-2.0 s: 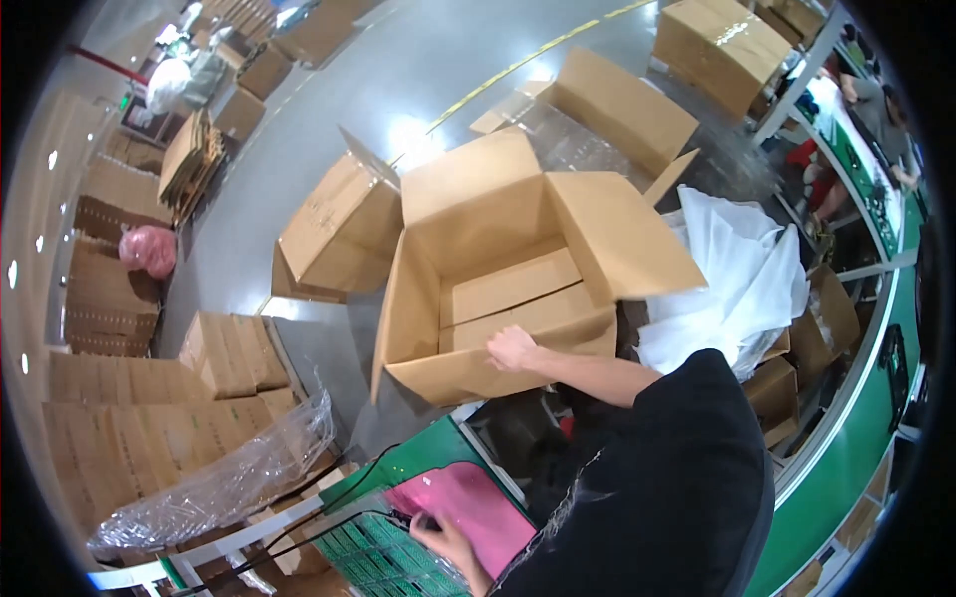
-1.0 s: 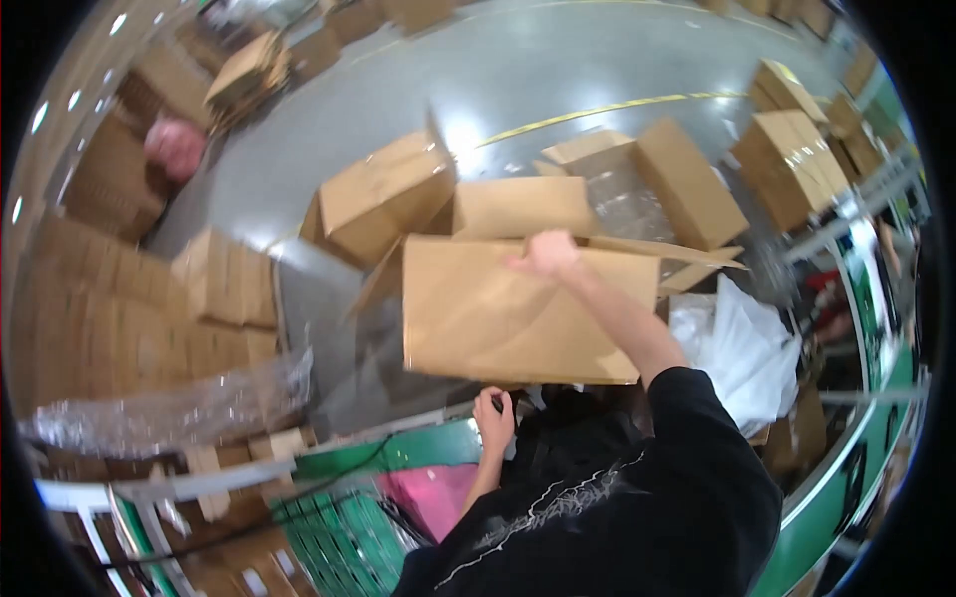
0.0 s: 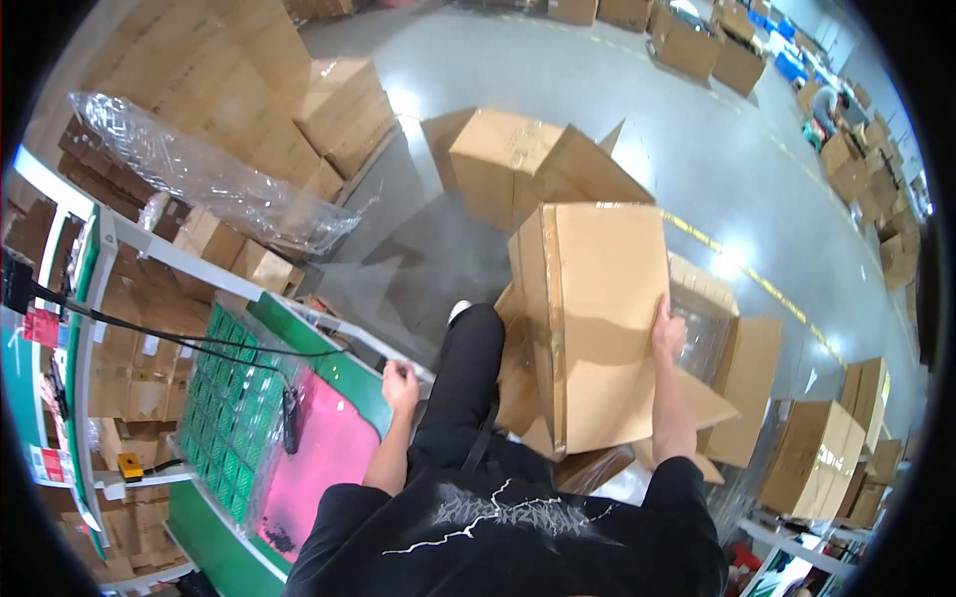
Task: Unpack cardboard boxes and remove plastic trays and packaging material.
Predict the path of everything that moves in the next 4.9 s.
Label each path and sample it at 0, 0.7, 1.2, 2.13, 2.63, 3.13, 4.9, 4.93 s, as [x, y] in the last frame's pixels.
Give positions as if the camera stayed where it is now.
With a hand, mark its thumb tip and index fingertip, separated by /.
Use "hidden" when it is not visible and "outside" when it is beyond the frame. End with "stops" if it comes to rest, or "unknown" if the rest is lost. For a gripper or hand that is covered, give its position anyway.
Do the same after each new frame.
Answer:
large cardboard box: [595, 321] [568, 231] [563, 201] [550, 17] outside outside stops
black utility knife: [402, 372] [508, 252] [493, 195] [386, 133] [376, 91] [382, 59] [359, 7] [362, 2]
left hand: [408, 364]/[402, 367] [510, 239]/[515, 248] [506, 197]/[507, 209] [383, 124]/[387, 129] [374, 83]/[378, 86] [373, 57]/[375, 59] [356, 6]/[359, 7] [360, 1]/[363, 2]
right hand: [665, 296]/[669, 319] [627, 198]/[644, 225] [597, 162]/[610, 185] outside outside [441, 49]/[443, 50] [413, 8]/[415, 10] [410, 3]/[412, 4]

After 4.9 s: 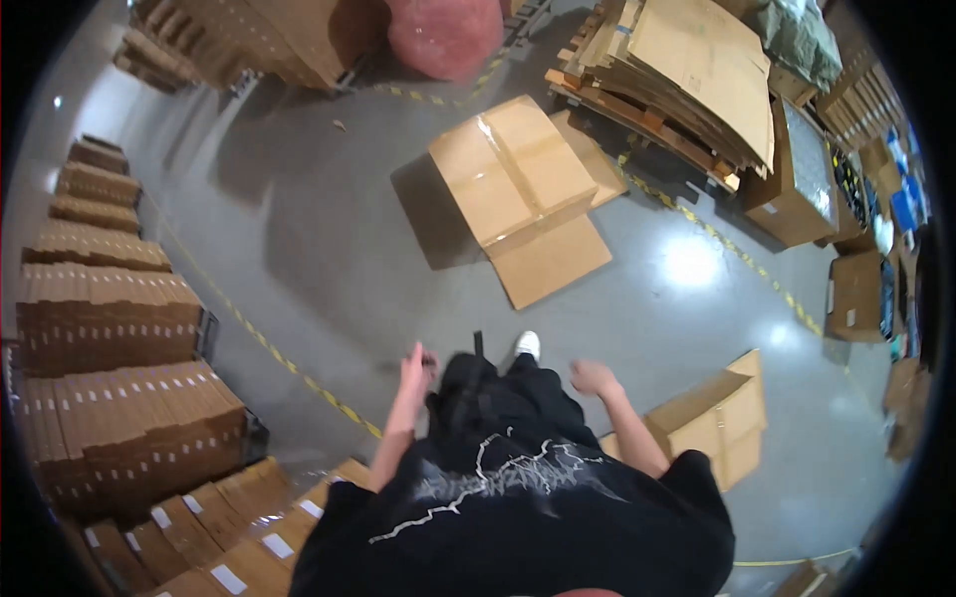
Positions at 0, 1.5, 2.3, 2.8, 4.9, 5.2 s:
large cardboard box: [518, 182] [496, 168] [516, 167] [520, 168] [482, 163] [503, 192]
black utility knife: [427, 361] [502, 154] [557, 262] [542, 218] [586, 138] [492, 112]
left hand: [419, 347]/[430, 359] [440, 213]/[442, 217] [518, 218]/[531, 204] [510, 208]/[520, 203] [519, 215]/[521, 207] [530, 206]/[540, 212]
right hand: [575, 381]/[577, 377] [498, 155]/[503, 154] [556, 260]/[561, 266] [542, 220]/[545, 225] [601, 142]/[602, 145] [500, 113]/[497, 111]

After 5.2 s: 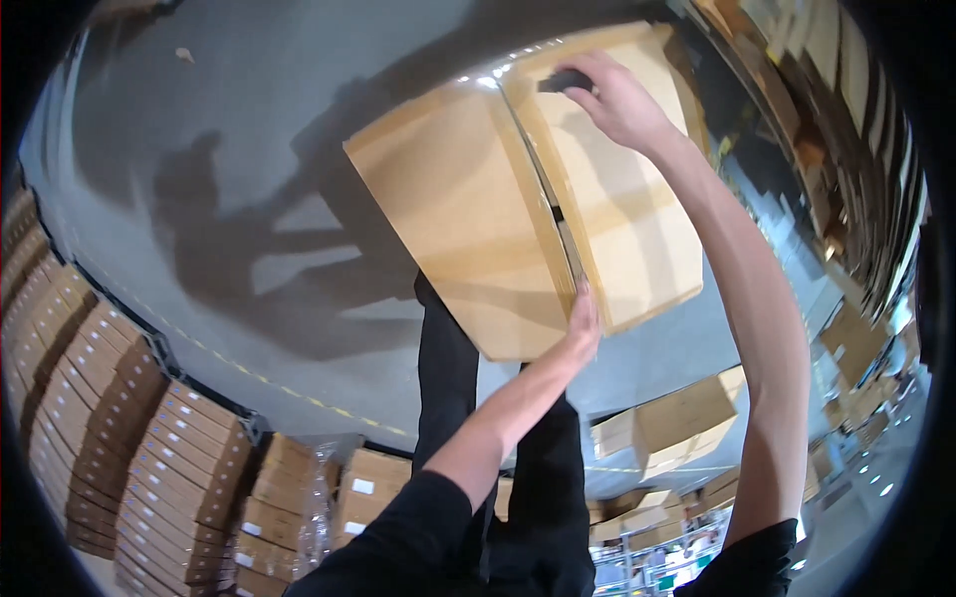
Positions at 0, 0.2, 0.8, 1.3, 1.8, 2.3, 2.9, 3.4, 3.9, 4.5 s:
large cardboard box: [538, 201] [555, 199] [552, 205] [557, 218] [490, 233] [556, 247] [629, 312] [692, 545] [615, 571] outside
black utility knife: [566, 81] [504, 56] [491, 67] outside [551, 231] [517, 266] [604, 422] [601, 569] [618, 577] hidden
left hand: [592, 281]/[602, 274] [605, 289]/[615, 285] [582, 306]/[611, 286] [599, 368]/[610, 340] [438, 287]/[432, 256] [474, 239]/[515, 188] [390, 242]/[455, 188] [642, 549]/[736, 508] outside [698, 547]/[720, 555]
right hand: [595, 98]/[583, 81] [517, 64]/[499, 54] [498, 60]/[480, 58] [669, 19]/outside [544, 218]/[540, 225] [524, 267]/[531, 244] [594, 422]/[597, 412] [607, 569]/[616, 567] [628, 576]/[618, 565] unknown

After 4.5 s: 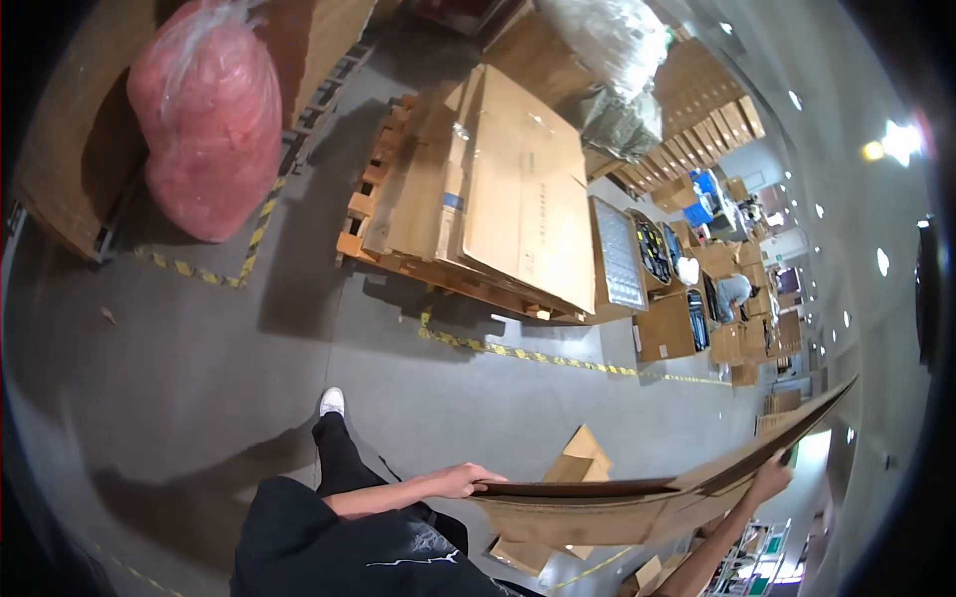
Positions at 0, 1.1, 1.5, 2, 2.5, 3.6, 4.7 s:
large cardboard box: [642, 500] [497, 224] [505, 206] [535, 198] [549, 188] [514, 212] [496, 204]
black utility knife: [786, 455] [497, 335] [516, 312] [538, 285] [534, 274] [534, 314] [528, 355]
left hand: [480, 488]/[506, 482] [430, 242]/[419, 240] [479, 190]/[477, 191] [484, 174]/[475, 169] [521, 165]/[514, 155] [472, 248]/[458, 237] [417, 279]/[410, 256]
right hand: [778, 453]/[777, 459] [499, 320]/[486, 321] [502, 302]/[492, 303] [537, 275]/[526, 271] [543, 265]/[536, 262] [526, 305]/[525, 305] [524, 351]/[522, 352]

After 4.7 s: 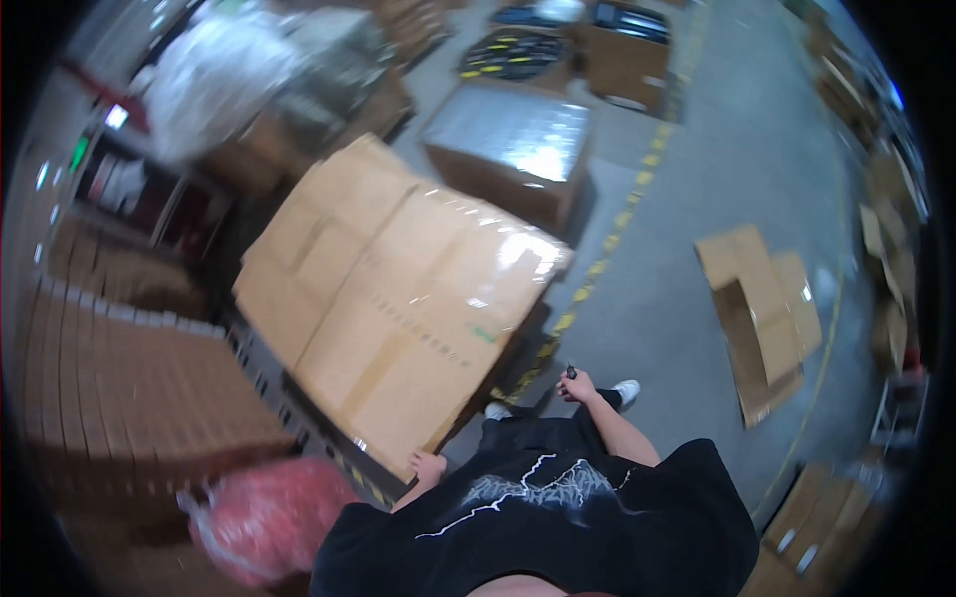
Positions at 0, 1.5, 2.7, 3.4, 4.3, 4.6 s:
large cardboard box: [396, 306] [820, 284] [813, 282] [799, 295] stops
black utility knife: [571, 373] [809, 352] hidden [790, 351] [779, 330] [768, 327]
left hand: [440, 453]/[417, 447] [782, 234]/[780, 237] [784, 231]/[781, 234] [792, 316]/[796, 324] [797, 305]/[789, 299] [805, 304]/[803, 305]
right hand: [563, 378]/[563, 377] [808, 341]/[800, 351] [819, 286]/[818, 288] [791, 350]/[788, 357] [781, 331]/[776, 337] [771, 325]/[765, 331]

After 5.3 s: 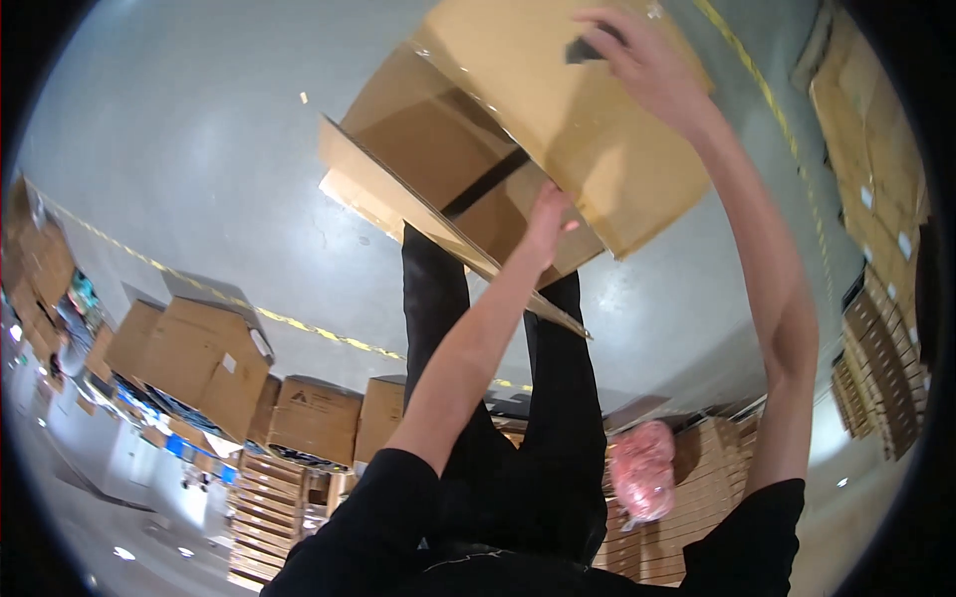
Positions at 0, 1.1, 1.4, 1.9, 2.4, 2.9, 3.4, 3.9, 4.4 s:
large cardboard box: [515, 149] [500, 159] [500, 164] [481, 160] [486, 158] [515, 180] [573, 186] [659, 451] outside
black utility knife: [592, 46] [456, 20] [390, 62] [571, 113] [533, 213] [558, 278] [577, 333] [641, 458] outside
left hand: [583, 192]/[584, 182] [582, 221]/[581, 221] [585, 231]/[578, 232] [538, 337]/[537, 320] [454, 226]/[454, 158] [456, 210]/[480, 150] [394, 196]/[421, 143] [267, 572]/[294, 546] outside/[575, 594]
right hand: [622, 32]/[605, 24] [464, 23]/[452, 13] [391, 55]/[385, 60] [581, 112]/[594, 108] [525, 194]/[516, 195] [491, 201]/[500, 175] [577, 327]/[599, 314] [647, 457]/[647, 447] outside

